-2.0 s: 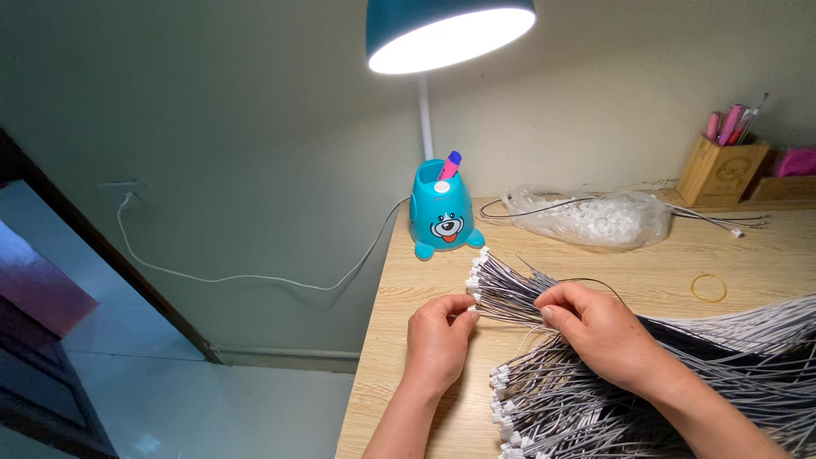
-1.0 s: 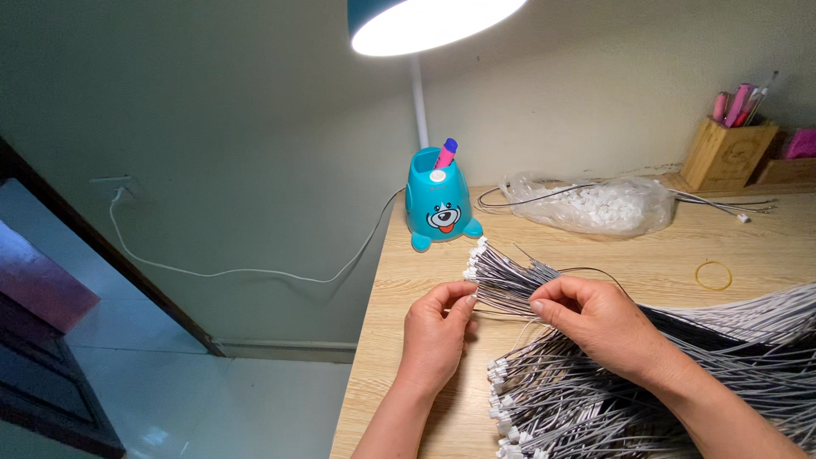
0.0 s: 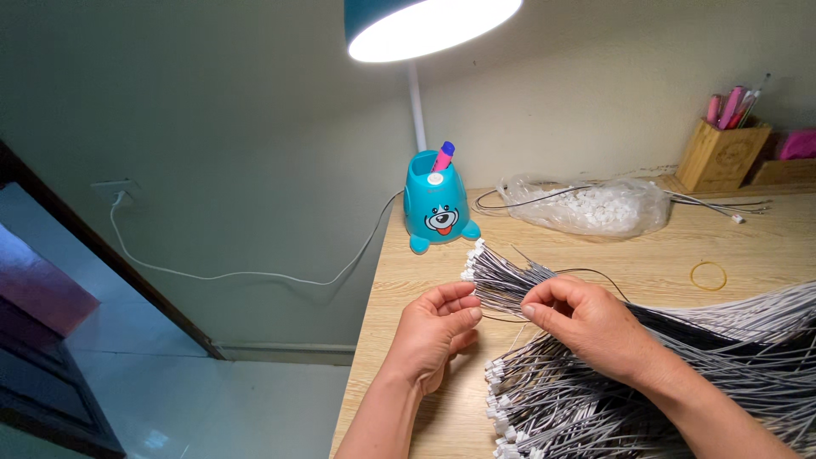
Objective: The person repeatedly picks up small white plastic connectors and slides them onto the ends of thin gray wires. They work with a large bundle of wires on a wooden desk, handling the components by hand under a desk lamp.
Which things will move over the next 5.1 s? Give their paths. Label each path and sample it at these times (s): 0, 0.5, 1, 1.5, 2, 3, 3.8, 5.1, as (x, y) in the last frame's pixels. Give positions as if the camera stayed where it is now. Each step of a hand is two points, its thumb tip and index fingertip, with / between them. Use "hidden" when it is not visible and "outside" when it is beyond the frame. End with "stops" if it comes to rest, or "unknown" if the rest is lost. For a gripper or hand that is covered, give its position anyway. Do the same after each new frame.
white connector with wires: (477, 305) (487, 308) (486, 303) (496, 308) (496, 309) (503, 314) (507, 318) (492, 326)
thin gray wire: (516, 307) (513, 308) (512, 305) (511, 308) (510, 309) (514, 313) (512, 317) (507, 330)
left hand: (481, 312)/(473, 289) (489, 312)/(483, 290) (484, 301)/(490, 297) (493, 302)/(494, 307) (493, 302)/(493, 309) (501, 309)/(504, 312) (505, 314)/(506, 317) (491, 316)/(495, 322)
right hand: (526, 309)/(527, 317) (524, 312)/(525, 319) (526, 307)/(527, 316) (523, 312)/(526, 319) (523, 315)/(526, 322) (526, 318)/(529, 330) (517, 323)/(516, 332) (516, 328)/(512, 339)

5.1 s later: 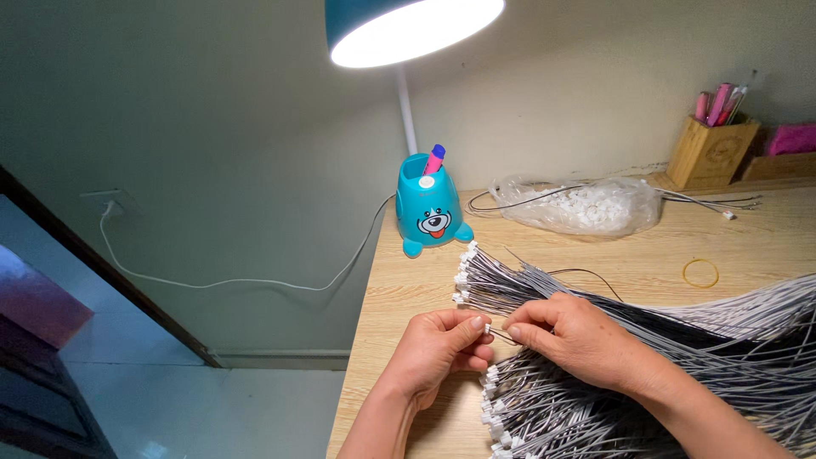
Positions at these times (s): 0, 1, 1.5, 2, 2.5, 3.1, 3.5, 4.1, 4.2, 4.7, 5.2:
white connector with wires: hidden hidden (465, 300) (454, 300) (474, 308) (475, 305) (480, 304) (487, 310) stops
thin gray wire: hidden hidden hidden hidden hidden hidden (530, 281) (507, 305) stops
left hand: (486, 320)/(490, 325) (449, 300)/(444, 285) (464, 305)/(461, 302) (465, 303)/(453, 303) (482, 310)/(479, 298) (481, 305)/(481, 294) (487, 306)/(486, 294) (487, 313)/(489, 300) stops
right hand: (511, 331)/(507, 342) (508, 358)/(504, 363) (553, 293)/(547, 287) (548, 292)/(548, 296) (546, 287)/(550, 296) (548, 287)/(552, 290) (542, 285)/(538, 286) (517, 308)/(520, 314) stops

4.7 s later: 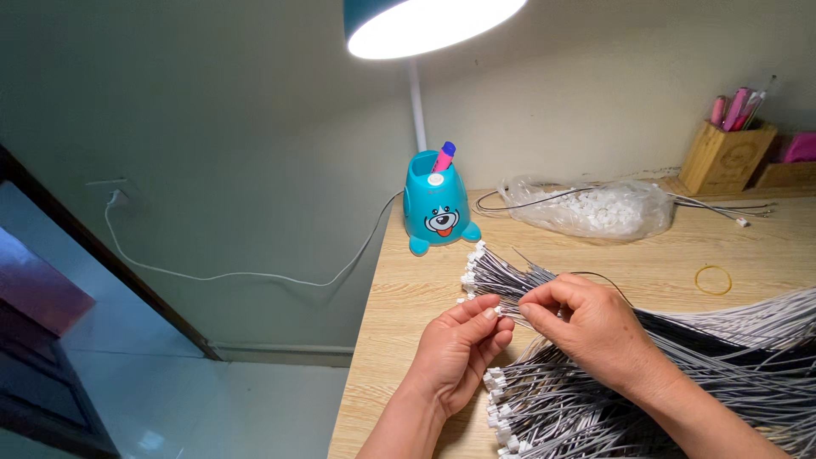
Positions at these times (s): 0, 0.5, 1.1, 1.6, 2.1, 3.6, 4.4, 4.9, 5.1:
white connector with wires: hidden hidden hidden hidden hidden (467, 305) (484, 310) (496, 314) (497, 314)
left hand: (496, 313)/(496, 300) (499, 315)/(498, 300) (501, 315)/(502, 302) (504, 315)/(497, 297) (509, 319)/(505, 301) (468, 309)/(466, 310) (484, 311)/(488, 300) (494, 317)/(498, 306) (496, 318)/(500, 308)
right hand: (524, 309)/(525, 313) (526, 308)/(527, 315) (529, 315)/(528, 324) (527, 314)/(527, 320) (523, 316)/(525, 324) (546, 296)/(545, 305) (523, 317)/(526, 324) stops

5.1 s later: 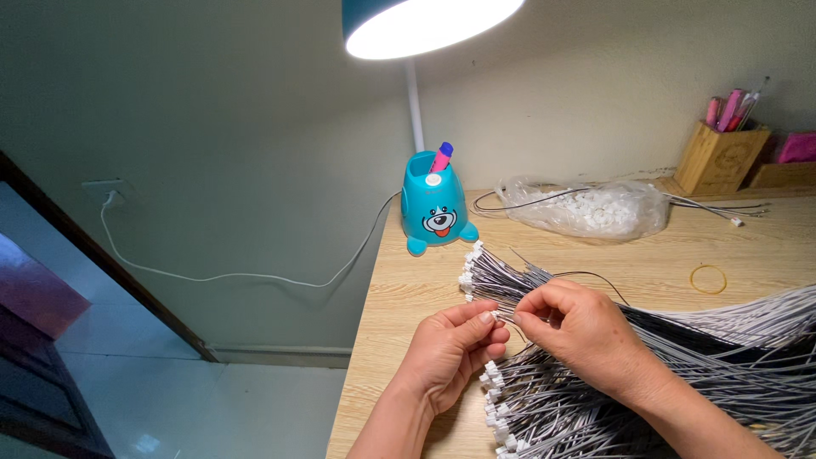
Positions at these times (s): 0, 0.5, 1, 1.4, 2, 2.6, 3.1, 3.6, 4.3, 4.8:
white connector with wires: hidden hidden hidden hidden hidden (469, 308) (477, 312) (493, 323) stops
left hand: (494, 318)/(497, 308) (493, 320)/(496, 307) (501, 322)/(503, 311) (507, 327)/(507, 315) (452, 302)/(453, 295) (470, 312)/(471, 304) (475, 313)/(480, 311) (492, 323)/(495, 327) stops
right hand: (521, 318)/(522, 326) (523, 319)/(524, 327) (521, 323)/(526, 331) (520, 323)/(523, 332) (515, 352)/(514, 358) (535, 308)/(538, 312) (524, 316)/(522, 323) (516, 323)/(517, 331) (518, 323)/(521, 335) (518, 325)/(525, 338)

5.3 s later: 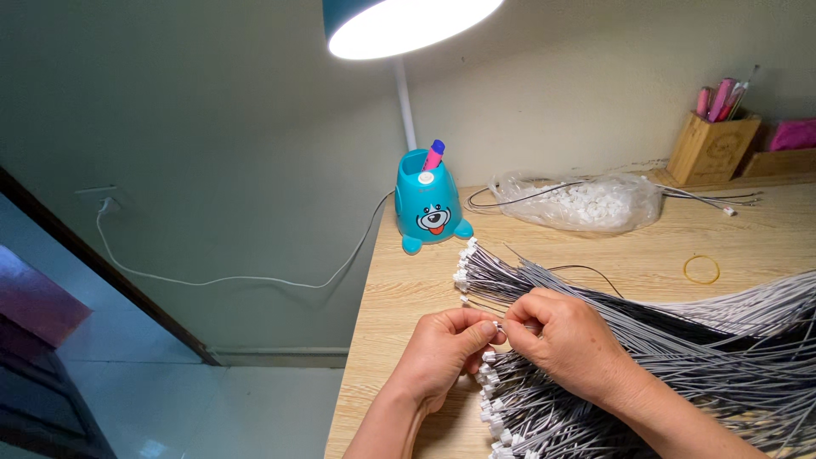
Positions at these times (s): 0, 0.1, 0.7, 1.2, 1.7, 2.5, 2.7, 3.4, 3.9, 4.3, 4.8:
white connector with wires: hidden hidden hidden (473, 312) (478, 314) (485, 312) (486, 312) (487, 313) (489, 313) (493, 316) (490, 330)
thin gray wire: hidden hidden hidden hidden hidden (503, 307) (501, 312) (503, 313) (502, 316) (502, 318) (502, 333)
left hand: (495, 330)/(501, 334) (492, 330)/(500, 332) (468, 311)/(470, 296) (474, 308)/(476, 312) (479, 314)/(483, 309) (486, 312)/(488, 308) (486, 312)/(486, 306) (486, 314)/(486, 308) (489, 315)/(488, 307) (493, 318)/(493, 310) (488, 331)/(492, 326)
right hand: (508, 326)/(513, 337) (505, 327)/(512, 339) (543, 292)/(537, 290) (551, 295)/(552, 305) (555, 294)/(556, 305) (517, 313)/(514, 324) (513, 319)/(515, 329) (516, 317)/(520, 331) (515, 321)/(519, 331) (511, 322)/(514, 332) (510, 332)/(506, 344)

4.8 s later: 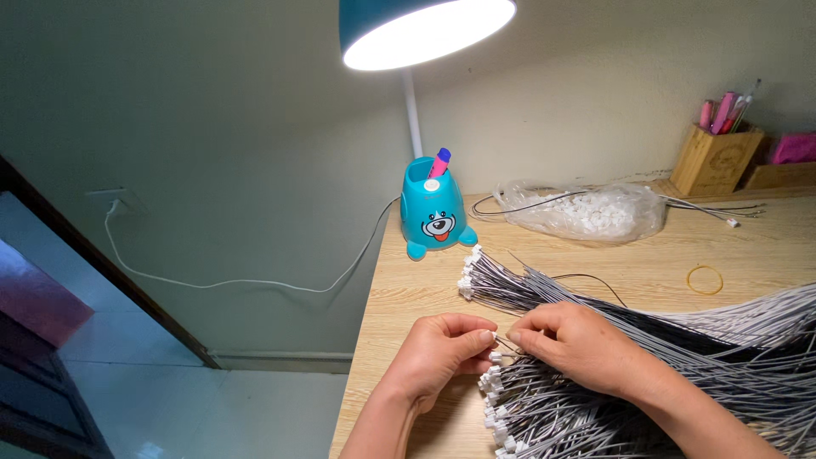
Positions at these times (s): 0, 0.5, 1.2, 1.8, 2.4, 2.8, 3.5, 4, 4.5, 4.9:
thin gray wire: hidden hidden hidden (519, 312) (517, 315) (516, 315) (516, 318) (513, 323) (510, 326) hidden
left hand: (492, 336)/(496, 331) (463, 290)/(456, 278) (472, 290)/(471, 289) (500, 318)/(495, 314) (502, 324)/(493, 312) (500, 323)/(490, 310) (501, 326)/(493, 313) (502, 329)/(497, 314) (502, 331)/(495, 311) (456, 315)/(459, 300)
right hand: (514, 337)/(510, 349) (523, 337)/(521, 336) (544, 305)/(548, 306) (534, 314)/(527, 319) (532, 320)/(530, 324) (533, 319)/(532, 321) (536, 324)/(535, 328) (529, 329)/(527, 333) (516, 332)/(514, 328) (521, 342)/(519, 341)

